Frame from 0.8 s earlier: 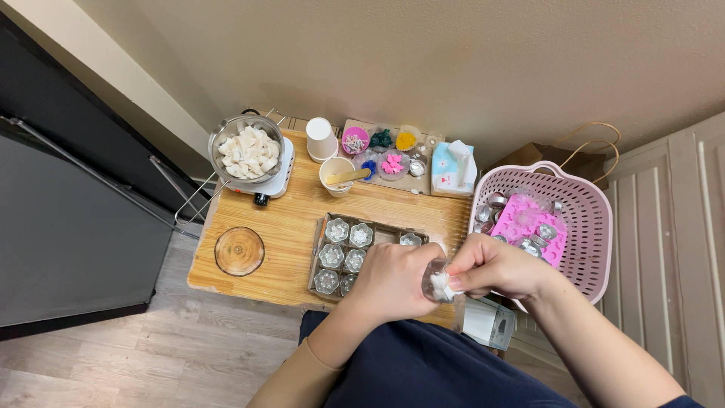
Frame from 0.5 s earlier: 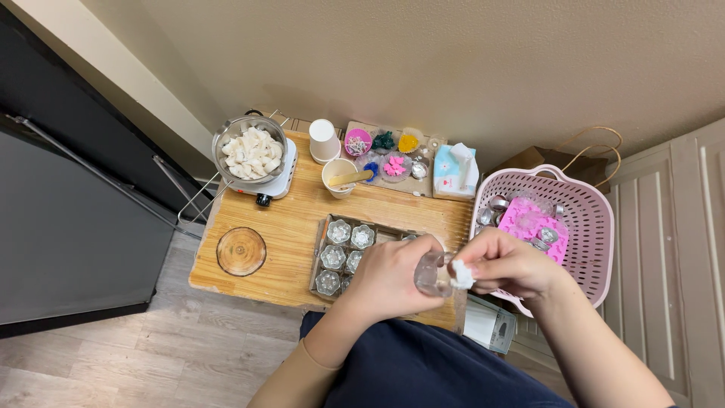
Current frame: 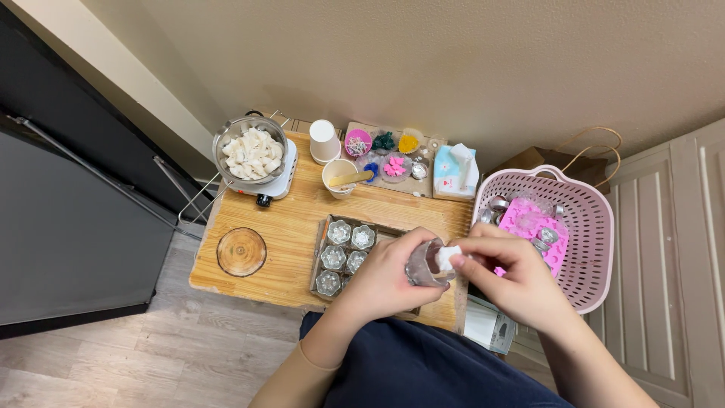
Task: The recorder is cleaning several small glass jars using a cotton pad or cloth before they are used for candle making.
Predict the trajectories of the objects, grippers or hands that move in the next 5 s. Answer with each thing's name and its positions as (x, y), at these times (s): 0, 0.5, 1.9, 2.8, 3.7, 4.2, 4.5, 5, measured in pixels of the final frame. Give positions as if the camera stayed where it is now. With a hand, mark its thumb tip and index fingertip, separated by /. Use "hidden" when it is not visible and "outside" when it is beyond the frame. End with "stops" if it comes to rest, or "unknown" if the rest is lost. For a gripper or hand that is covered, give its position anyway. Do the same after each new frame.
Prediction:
small clear glass jar: (427, 264) (428, 265) (438, 274) (438, 259) (438, 256) (440, 256) (436, 265) (436, 271)
white cotton pad: (447, 257) (449, 256) (454, 281) (439, 258) (439, 256) (440, 255) (435, 265) (437, 265)
left hand: (445, 289)/(438, 250) (446, 283)/(442, 240) (446, 277)/(443, 252) (453, 285)/(445, 229) (447, 281)/(443, 223) (450, 283)/(448, 226) (448, 283)/(451, 228) (447, 278)/(443, 241)
right hand: (454, 265)/(446, 258) (463, 265)/(462, 250) (460, 275)/(450, 280) (454, 263)/(452, 240) (467, 268)/(454, 252) (458, 263)/(457, 241) (443, 272)/(441, 251) (428, 278)/(423, 279)

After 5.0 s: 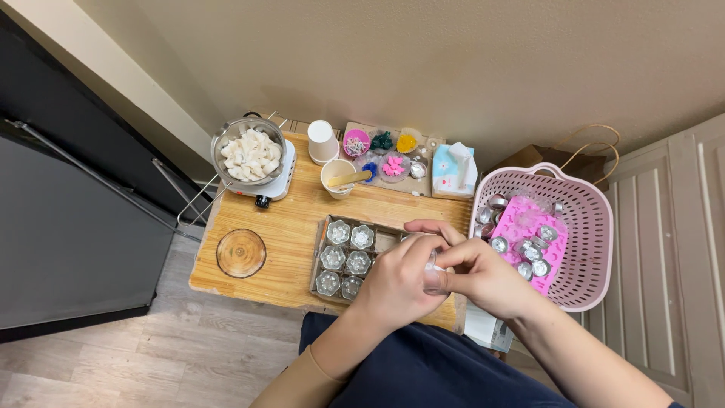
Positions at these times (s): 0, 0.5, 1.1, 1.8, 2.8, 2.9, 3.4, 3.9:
small clear glass jar: (434, 274) (434, 278) (435, 280) (425, 268) (419, 271) stops
white cotton pad: (435, 267) (444, 275) (447, 271) (450, 265) (422, 267) (423, 265) (429, 258) (434, 252)
left hand: (445, 281)/(441, 244) (451, 286)/(446, 250) (447, 276)/(442, 255) (446, 283)/(432, 241) (444, 290)/(432, 246) (441, 293)/(431, 248) (439, 284)/(428, 252) (437, 283)/(422, 245)
right hand: (426, 281)/(421, 282) (450, 276)/(434, 273) (435, 278)/(422, 278) (474, 265)/(448, 260) (450, 281)/(433, 258) (448, 287)/(425, 258) (431, 290)/(427, 287) (451, 257)/(443, 245)

